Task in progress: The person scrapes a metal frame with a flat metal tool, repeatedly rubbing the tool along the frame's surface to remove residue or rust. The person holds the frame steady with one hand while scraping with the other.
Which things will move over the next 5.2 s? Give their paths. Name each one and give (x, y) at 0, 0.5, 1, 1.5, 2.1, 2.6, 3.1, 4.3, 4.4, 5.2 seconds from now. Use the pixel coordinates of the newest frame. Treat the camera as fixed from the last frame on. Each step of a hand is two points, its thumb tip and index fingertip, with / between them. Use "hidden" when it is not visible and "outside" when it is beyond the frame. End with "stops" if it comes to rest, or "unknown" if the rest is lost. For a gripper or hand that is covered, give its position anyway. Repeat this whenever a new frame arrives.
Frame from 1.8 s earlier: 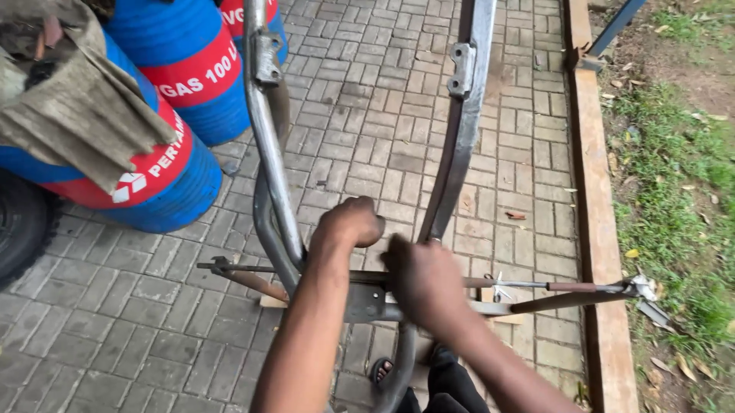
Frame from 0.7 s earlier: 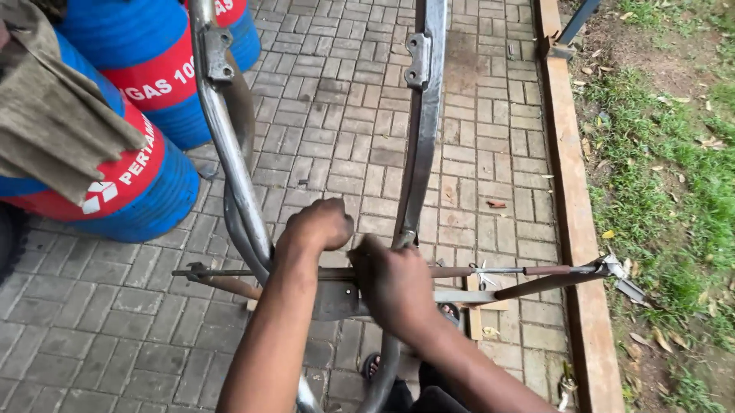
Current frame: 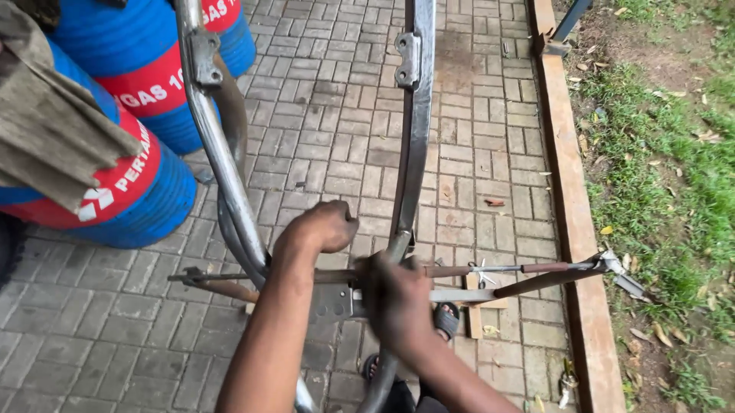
dark gray sandpaper piece: (366, 267) (404, 250) (366, 262) (366, 267) (373, 285) (397, 347) (367, 290) (370, 274) (368, 267) (369, 275)
left hand: (350, 224)/(346, 227) (347, 222)/(343, 225) (345, 221)/(340, 224) (355, 218)/(341, 205) (355, 201)/(353, 196) (415, 335)/(401, 329) (372, 297)/(381, 302) (374, 292)/(369, 276) (371, 292)/(369, 279) (371, 287)/(369, 272)
right hand: (373, 260)/(379, 267) (393, 251)/(398, 262) (375, 255)/(377, 271) (366, 260)/(363, 264) (377, 285)/(380, 290) (414, 260)/(414, 244) (374, 275)/(378, 275) (365, 257)/(374, 266) stops

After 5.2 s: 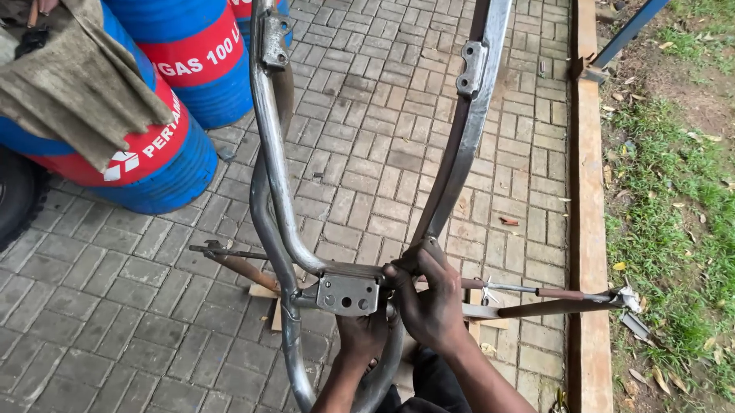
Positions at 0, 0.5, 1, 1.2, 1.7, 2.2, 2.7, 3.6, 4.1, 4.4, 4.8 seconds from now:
dark gray sandpaper piece: (387, 283) (389, 288) (400, 296) (404, 290) (393, 290) (411, 267) (400, 260) (399, 257) (383, 246) (383, 263) (378, 276)
left hand: (385, 295)/(385, 280) (384, 312)/(385, 305) (408, 298)/(410, 290) (403, 291)/(412, 295) (395, 286)/(386, 273) (431, 273)/(382, 267) (398, 234)/(402, 240) (396, 234)/(379, 223) (397, 229)/(369, 230) (392, 259)/(359, 238) (386, 287)/(348, 269)
right hand: (390, 260)/(399, 274) (392, 252)/(400, 264) (434, 273)/(438, 280) (423, 271)/(429, 276) (400, 270)/(406, 272) (413, 271)/(421, 270) (464, 263)/(433, 241) (480, 255)/(457, 251) (490, 246)/(473, 243) (494, 244)/(480, 239) (478, 255)/(465, 256)

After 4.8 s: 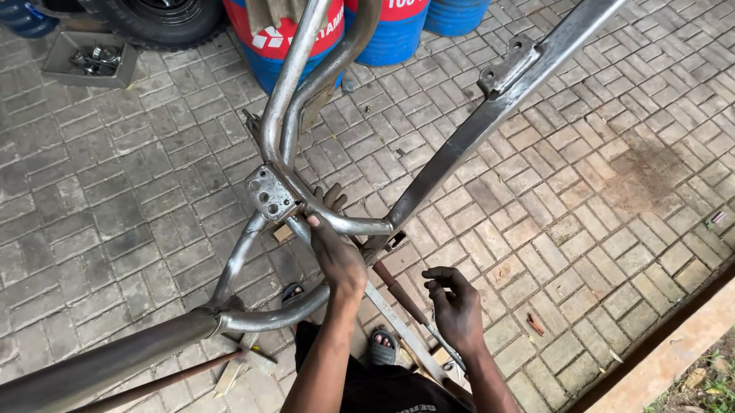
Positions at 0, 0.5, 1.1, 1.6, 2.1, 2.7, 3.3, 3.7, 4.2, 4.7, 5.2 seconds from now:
dark gray sandpaper piece: (322, 213) (351, 232) (349, 229) (351, 228) (347, 221) (315, 221) (324, 254) (390, 329) (309, 271) (316, 262) (320, 255)
reddish-brown curled sandpaper: (402, 296) (402, 296) (402, 296) (402, 296) (402, 296) (402, 296) (402, 296) (402, 296) (402, 296) (417, 302) (403, 227)
left hand: (312, 220)/(310, 194) (353, 221)/(344, 197) (369, 214)/(328, 205) (345, 216)/(338, 194) (351, 225)/(337, 194) (327, 226)/(328, 187) (290, 258)/(312, 246) (369, 303)/(379, 259) (307, 260)/(315, 264) (335, 252)/(333, 263) (331, 240)/(332, 252)
right hand: (434, 284)/(425, 277) (427, 289)/(418, 280) (458, 299)/(450, 290) (445, 286)/(436, 278) (460, 289)/(450, 282) (433, 280)/(426, 273) (456, 297)/(447, 293) (384, 315)/(382, 310) (418, 322)/(418, 313) (420, 314)/(415, 307) (431, 278)/(433, 283)

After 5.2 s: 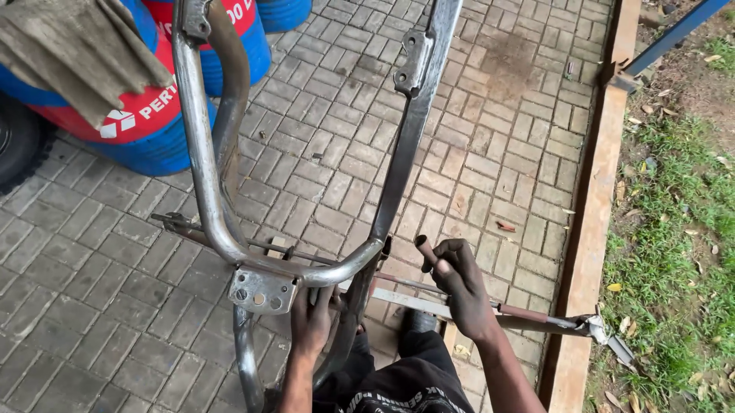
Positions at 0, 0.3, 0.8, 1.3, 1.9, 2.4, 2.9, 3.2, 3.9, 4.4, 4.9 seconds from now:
reddish-brown curled sandpaper: (430, 255) (400, 249) (370, 230) (348, 213) (386, 207) (396, 220) (401, 227) (392, 229) (387, 216) (375, 210) (365, 203)
left hand: (330, 283)/(336, 291) (323, 271)/(335, 281) (360, 229)/(367, 224) (352, 234)/(361, 228) (367, 247)/(374, 225) (365, 247)/(371, 227) (364, 232)/(363, 236) (360, 238)/(361, 236) (366, 240)/(369, 246) (368, 235)/(374, 247) (370, 241)/(380, 245)
right hand: (440, 260)/(442, 263) (410, 264)/(415, 253) (394, 247)/(379, 243) (387, 244)/(378, 238) (390, 253)/(389, 242) (394, 239)/(395, 227) (394, 251)/(397, 250) (391, 257)/(395, 263) (395, 258)/(395, 266) (396, 257)/(396, 264) (396, 251)/(397, 262)

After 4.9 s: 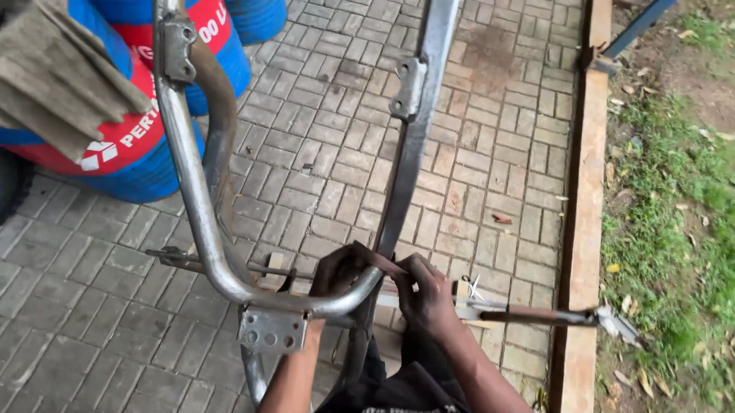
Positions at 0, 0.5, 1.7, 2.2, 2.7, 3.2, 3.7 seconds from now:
dark gray sandpaper piece: hidden hidden hidden hidden (371, 316) (408, 298) (403, 314)
reddish-brown curled sandpaper: (380, 262) (378, 265) (422, 294) (448, 290) (445, 309) (435, 288) (431, 295)
left hand: (376, 266)/(386, 268) (373, 264)/(375, 269) (382, 286)/(372, 268) (387, 275)/(375, 264) (396, 306)/(376, 292) (425, 295)/(422, 303) (415, 305)/(406, 305)
right hand: (402, 268)/(403, 280) (408, 275)/(411, 291) (433, 321)/(435, 289) (454, 310)/(456, 300) (448, 317)/(452, 296) (448, 287)/(446, 280) (441, 297)/(440, 292)

